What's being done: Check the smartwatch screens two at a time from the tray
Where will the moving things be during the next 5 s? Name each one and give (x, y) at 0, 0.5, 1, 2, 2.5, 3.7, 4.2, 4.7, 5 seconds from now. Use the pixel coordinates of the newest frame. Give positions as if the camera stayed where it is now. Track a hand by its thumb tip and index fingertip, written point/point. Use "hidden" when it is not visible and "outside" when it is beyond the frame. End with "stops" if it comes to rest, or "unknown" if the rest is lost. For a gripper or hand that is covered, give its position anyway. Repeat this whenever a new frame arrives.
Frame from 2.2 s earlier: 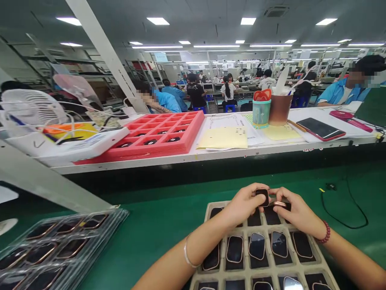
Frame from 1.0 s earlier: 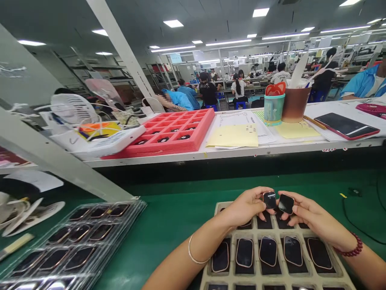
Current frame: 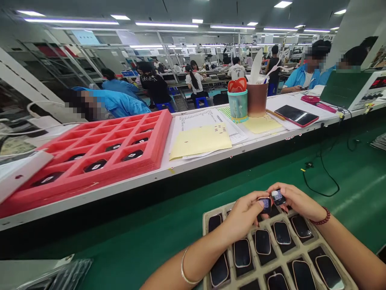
rose-gold smartwatch: (264, 205) (260, 201) (242, 198) (244, 194) (241, 195) (244, 197) (244, 198) (244, 198) (241, 196)
rose-gold smartwatch: (278, 197) (273, 197) (252, 190) (258, 191) (257, 193) (260, 194) (260, 195) (260, 195) (259, 192)
left hand: (267, 203)/(272, 197) (267, 201)/(268, 198) (249, 194)/(249, 191) (248, 204)/(249, 188) (245, 202)/(247, 189) (247, 195)/(249, 190) (248, 197)/(250, 192) (247, 199)/(250, 191) (248, 198)/(247, 189)
right hand: (277, 189)/(268, 193) (269, 196)/(265, 192) (249, 191)/(244, 188) (258, 199)/(250, 186) (258, 197)/(250, 191) (258, 193)/(251, 191) (257, 193)/(251, 194) (257, 194)/(250, 191) (258, 194)/(249, 187)

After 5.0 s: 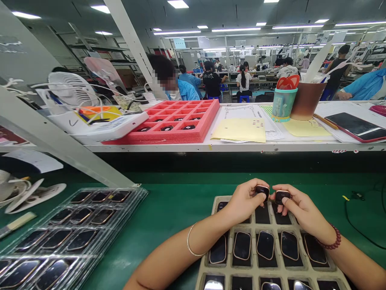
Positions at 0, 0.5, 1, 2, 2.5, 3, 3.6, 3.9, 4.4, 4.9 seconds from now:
rose-gold smartwatch: (262, 193) (262, 191) (261, 191) (263, 191) (263, 186) (267, 193) (267, 194) (268, 194) (263, 193) (263, 212)
rose-gold smartwatch: (282, 197) (281, 196) (282, 196) (281, 195) (281, 191) (281, 203) (280, 201) (280, 201) (282, 204) (282, 214)
left hand: (268, 197)/(269, 189) (265, 200)/(269, 187) (264, 200)/(268, 186) (262, 201)/(270, 186) (267, 190)/(267, 175) (274, 200)/(269, 178) (274, 203)/(271, 183) (273, 204)/(271, 186) (267, 199)/(269, 186) (264, 206)/(266, 203)
right hand: (280, 198)/(272, 187) (280, 201)/(273, 187) (281, 202)/(274, 185) (281, 203)/(274, 185) (284, 193)/(276, 178) (282, 204)/(272, 190) (278, 206)/(271, 191) (277, 207)/(271, 190) (279, 203)/(271, 192) (286, 206)/(282, 207)

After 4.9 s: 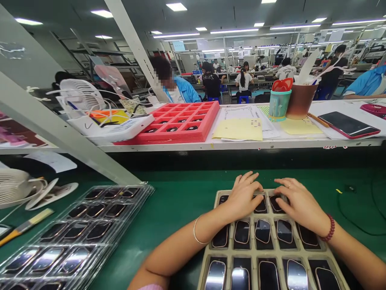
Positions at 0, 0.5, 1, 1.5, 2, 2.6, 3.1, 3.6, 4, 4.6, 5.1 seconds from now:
rose-gold smartwatch: (220, 236) (220, 236) (239, 212) (257, 189) (255, 189) (255, 199) (255, 197) (256, 198) (256, 198) (255, 196) (254, 194)
rose-gold smartwatch: hidden (295, 204) (274, 206) (275, 191) (272, 194) (278, 200) (276, 199) (275, 200) (275, 200) (276, 199) (272, 200)
left hand: (261, 197)/(263, 195) (214, 238)/(222, 221) unknown
right hand: (280, 198)/(278, 198) (297, 205)/(296, 205) (269, 208)/(267, 201) (278, 193)/(269, 181) (275, 196)/(266, 184) (275, 195)/(268, 195) (271, 200)/(266, 196) (271, 201)/(266, 197) (271, 201)/(266, 198) (274, 199)/(266, 195) (272, 206)/(263, 195)

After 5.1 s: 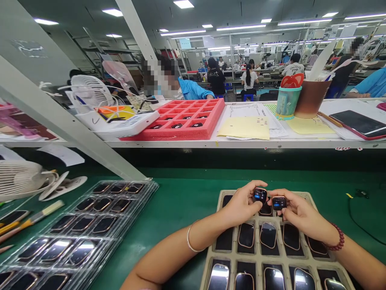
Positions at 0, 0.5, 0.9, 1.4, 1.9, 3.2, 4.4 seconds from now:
left hand: (266, 203)/(268, 189) (265, 193)/(269, 192) (266, 204)/(269, 189) stops
right hand: (279, 209)/(269, 197) (282, 198)/(272, 198) (279, 207)/(271, 194) stops

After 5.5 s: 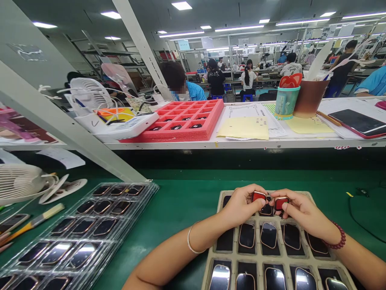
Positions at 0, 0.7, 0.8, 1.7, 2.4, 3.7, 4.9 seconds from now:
rose-gold smartwatch: (259, 198) (261, 197) (261, 197) (259, 195) (262, 196) (259, 197) (252, 178)
rose-gold smartwatch: (281, 204) (284, 203) (284, 203) (281, 201) (283, 203) (281, 201) (292, 183)
left hand: (268, 202)/(268, 197) (268, 201)/(269, 193) (267, 202)/(269, 193) (264, 202)/(266, 188) (266, 201)/(269, 186) (264, 202)/(267, 192) (244, 170)/(263, 183)
right hand: (280, 203)/(269, 197) (279, 204)/(273, 200) (279, 204)/(274, 199) (281, 205)/(272, 194) (280, 209)/(275, 201) (281, 204)/(272, 194) (298, 176)/(279, 188)

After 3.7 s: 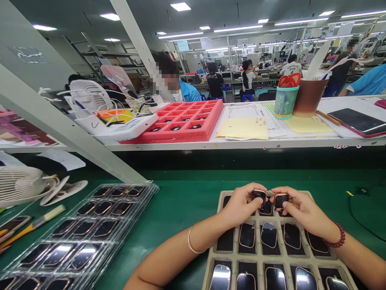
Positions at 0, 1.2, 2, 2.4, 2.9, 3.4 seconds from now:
rose-gold smartwatch: (259, 197) (252, 178) (262, 196) (262, 198) stops
rose-gold smartwatch: (281, 201) (291, 182) (286, 199) (286, 200) (286, 201) (284, 203)
left hand: (264, 202)/(267, 192) (243, 170)/(263, 183) (266, 203)/(269, 189) (266, 203)/(271, 192) (268, 203)/(271, 193) (269, 202)/(269, 195)
right hand: (281, 204)/(272, 194) (297, 176)/(279, 188) (281, 205)/(276, 194) (281, 204)/(275, 195) stops

